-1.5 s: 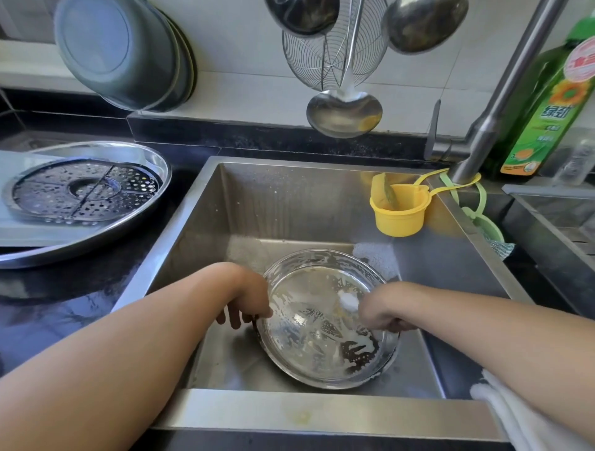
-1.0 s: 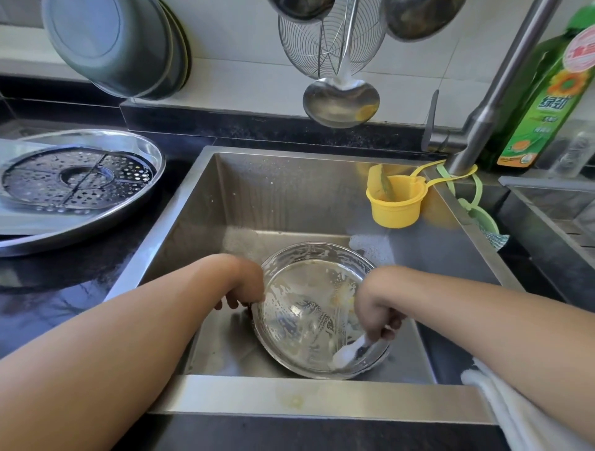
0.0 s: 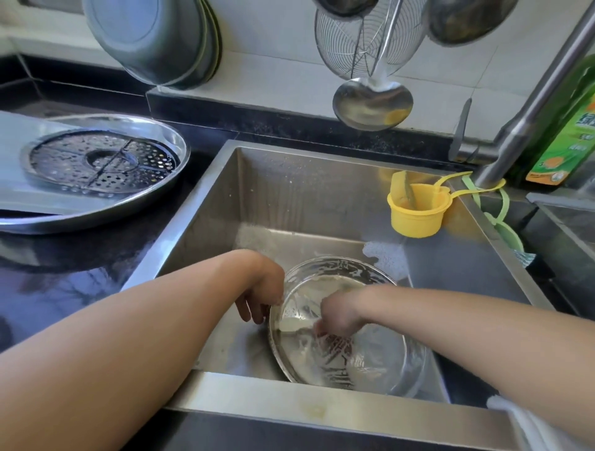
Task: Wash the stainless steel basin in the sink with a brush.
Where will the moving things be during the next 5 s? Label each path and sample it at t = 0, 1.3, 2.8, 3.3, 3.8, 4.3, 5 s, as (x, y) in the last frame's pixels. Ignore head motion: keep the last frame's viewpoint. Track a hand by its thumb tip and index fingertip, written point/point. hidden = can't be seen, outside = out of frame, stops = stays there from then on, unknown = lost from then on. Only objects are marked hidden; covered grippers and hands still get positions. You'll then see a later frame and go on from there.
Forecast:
round stainless steel basin: (346, 330) hidden (357, 329) (312, 294) (313, 294) (319, 292) (334, 298)
small white brush: (303, 325) (357, 278) (310, 330) (360, 288) (357, 326) (371, 319) (369, 276)
right hand: (336, 319)/(338, 322) (374, 303)/(363, 298) (352, 325)/(317, 322) (396, 294)/(380, 288) (400, 305)/(374, 311) (399, 301)/(371, 300) (394, 283)/(390, 282)

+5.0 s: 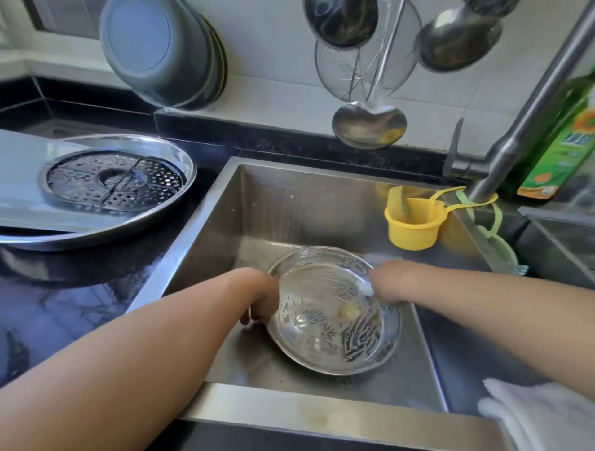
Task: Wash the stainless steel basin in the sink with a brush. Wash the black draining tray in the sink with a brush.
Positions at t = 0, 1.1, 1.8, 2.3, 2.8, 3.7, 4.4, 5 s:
round stainless steel basin: (332, 310) (367, 338) stops
small white brush: (366, 288) (313, 264) (349, 231) (393, 236) (364, 226) (359, 201) (366, 201) (384, 192)
black perforated draining tray: (114, 181) (114, 181) (139, 154) (308, 245) (308, 249) (348, 255) (352, 266) (338, 230)
left hand: (261, 313)/(257, 314) (20, 157)/(36, 153) (72, 159)/(89, 138) (271, 241)/(276, 234) (271, 261)/(275, 250) (335, 265)/(348, 230) (328, 255)/(346, 234) (314, 237)/(320, 212)
right hand: (390, 295)/(386, 294) (338, 273)/(336, 297) (367, 252)/(359, 270) (409, 254)/(410, 276) (389, 246)/(365, 230) (377, 232)/(368, 185) (388, 231)/(372, 189) (403, 226)/(393, 182)

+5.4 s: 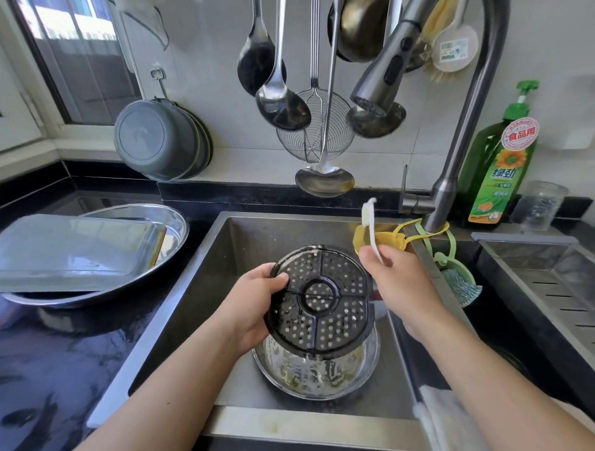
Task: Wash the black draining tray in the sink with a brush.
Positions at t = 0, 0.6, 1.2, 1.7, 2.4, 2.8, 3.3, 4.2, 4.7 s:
small white brush: (371, 231) (357, 245) (296, 255) (304, 255) (319, 249) (294, 259) (320, 253) (325, 253) (314, 256)
black perforated draining tray: (319, 300) (302, 291) (307, 293) (307, 295) (308, 291) (306, 288) (302, 288) (299, 285) (297, 285)
left hand: (286, 282)/(298, 277) (293, 288)/(281, 273) (299, 284)/(288, 270) (299, 285)/(287, 270) (299, 283)/(289, 265) (297, 283)/(286, 264) (295, 281)/(282, 263) (293, 279)/(280, 262) (291, 278)/(279, 262)
right hand: (361, 248)/(358, 263) (350, 266)/(349, 276) (322, 278)/(302, 241) (326, 279)/(307, 245) (344, 265)/(325, 236) (319, 282)/(297, 248) (341, 273)/(322, 242) (346, 272)/(329, 243) (340, 274)/(321, 246)

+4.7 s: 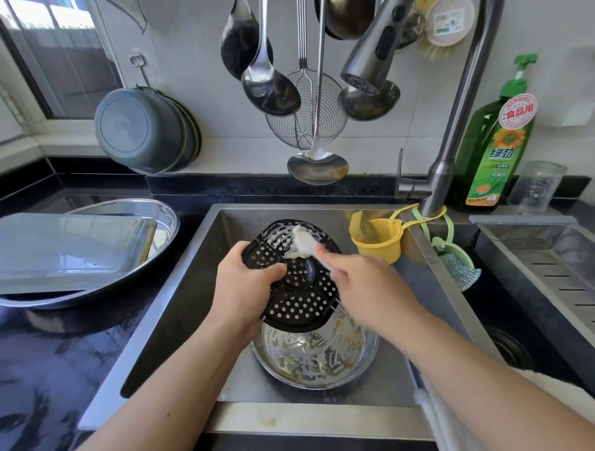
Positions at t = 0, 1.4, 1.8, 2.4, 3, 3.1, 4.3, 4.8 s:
small white brush: (309, 245) (310, 252) (305, 259) (309, 252) (316, 242) (317, 242) (326, 237) (329, 248)
black perforated draining tray: (292, 275) (281, 262) (289, 265) (277, 258) (306, 279) (304, 282) (299, 279) (283, 270)
left hand: (286, 269)/(273, 253) (252, 253)/(256, 249) (263, 257)/(266, 252) (253, 260)/(254, 252) (293, 271)/(297, 263) (291, 269)/(295, 264) (271, 257)/(282, 250) (253, 252)/(267, 247)
right hand: (336, 262)/(315, 235) (337, 269)/(315, 243) (336, 272)/(310, 247) (334, 269)/(315, 242) (338, 262)/(321, 235) (341, 260)/(324, 233) (345, 257)/(333, 230) (350, 264)/(336, 238)

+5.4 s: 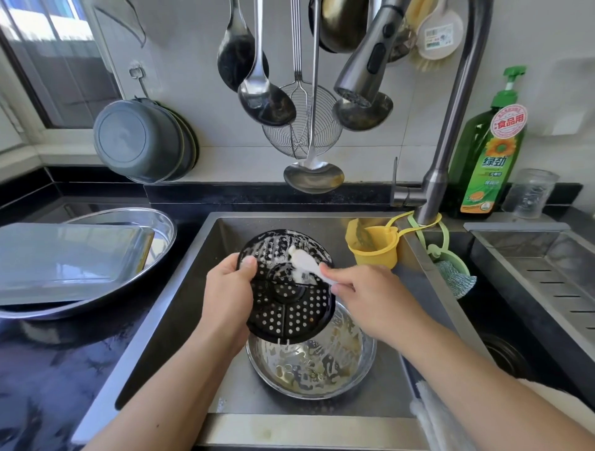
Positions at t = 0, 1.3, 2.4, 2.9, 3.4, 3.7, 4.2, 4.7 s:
small white brush: (310, 265) (316, 277) (309, 260) (321, 262) (313, 249) (330, 255) (310, 269) (286, 280)
black perforated draining tray: (286, 285) (270, 277) (287, 287) (274, 277) (293, 294) (281, 281) (266, 268) (279, 270)
left hand: (251, 261)/(268, 260) (232, 256)/(250, 255) (252, 254)/(270, 261) (236, 253)/(254, 257) (265, 250)/(273, 272) (249, 240)/(256, 266) (228, 250)/(249, 245) (238, 254)/(258, 250)
right hand: (336, 279)/(318, 256) (341, 284)/(324, 267) (333, 275)/(319, 255) (342, 275)/(330, 257) (334, 268)/(325, 246) (347, 271)/(337, 254) (328, 282)/(316, 262) (309, 294)/(292, 273)

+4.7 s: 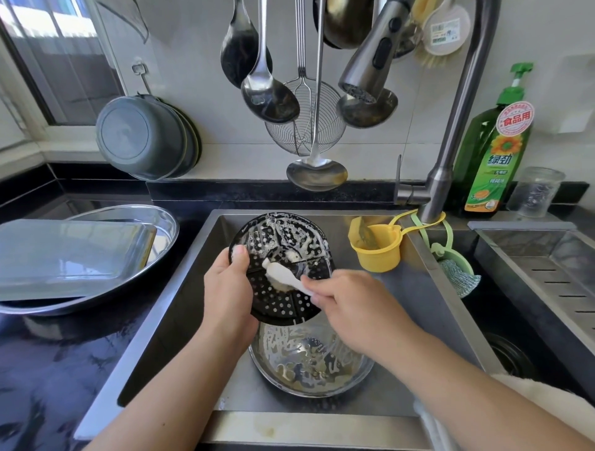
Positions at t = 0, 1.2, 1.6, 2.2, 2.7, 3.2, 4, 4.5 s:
small white brush: (288, 278) (289, 280) (288, 282) (301, 281) (320, 262) (311, 293) (327, 273) (296, 308)
black perforated draining tray: (282, 268) (281, 273) (282, 275) (273, 265) (271, 265) (264, 263) (272, 264) (262, 260)
left hand: (241, 251)/(260, 247) (242, 259)/(260, 251) (246, 260)/(262, 253) (234, 252)/(251, 245) (231, 251)/(250, 247) (224, 249)/(243, 244) (234, 243)/(255, 243) (220, 247)/(240, 240)
right hand: (312, 291)/(295, 271) (317, 287)/(300, 269) (313, 291)/(297, 275) (323, 291)/(309, 278) (342, 274)/(327, 260) (332, 299)/(320, 290) (351, 283)/(363, 303) (318, 319)/(320, 336)

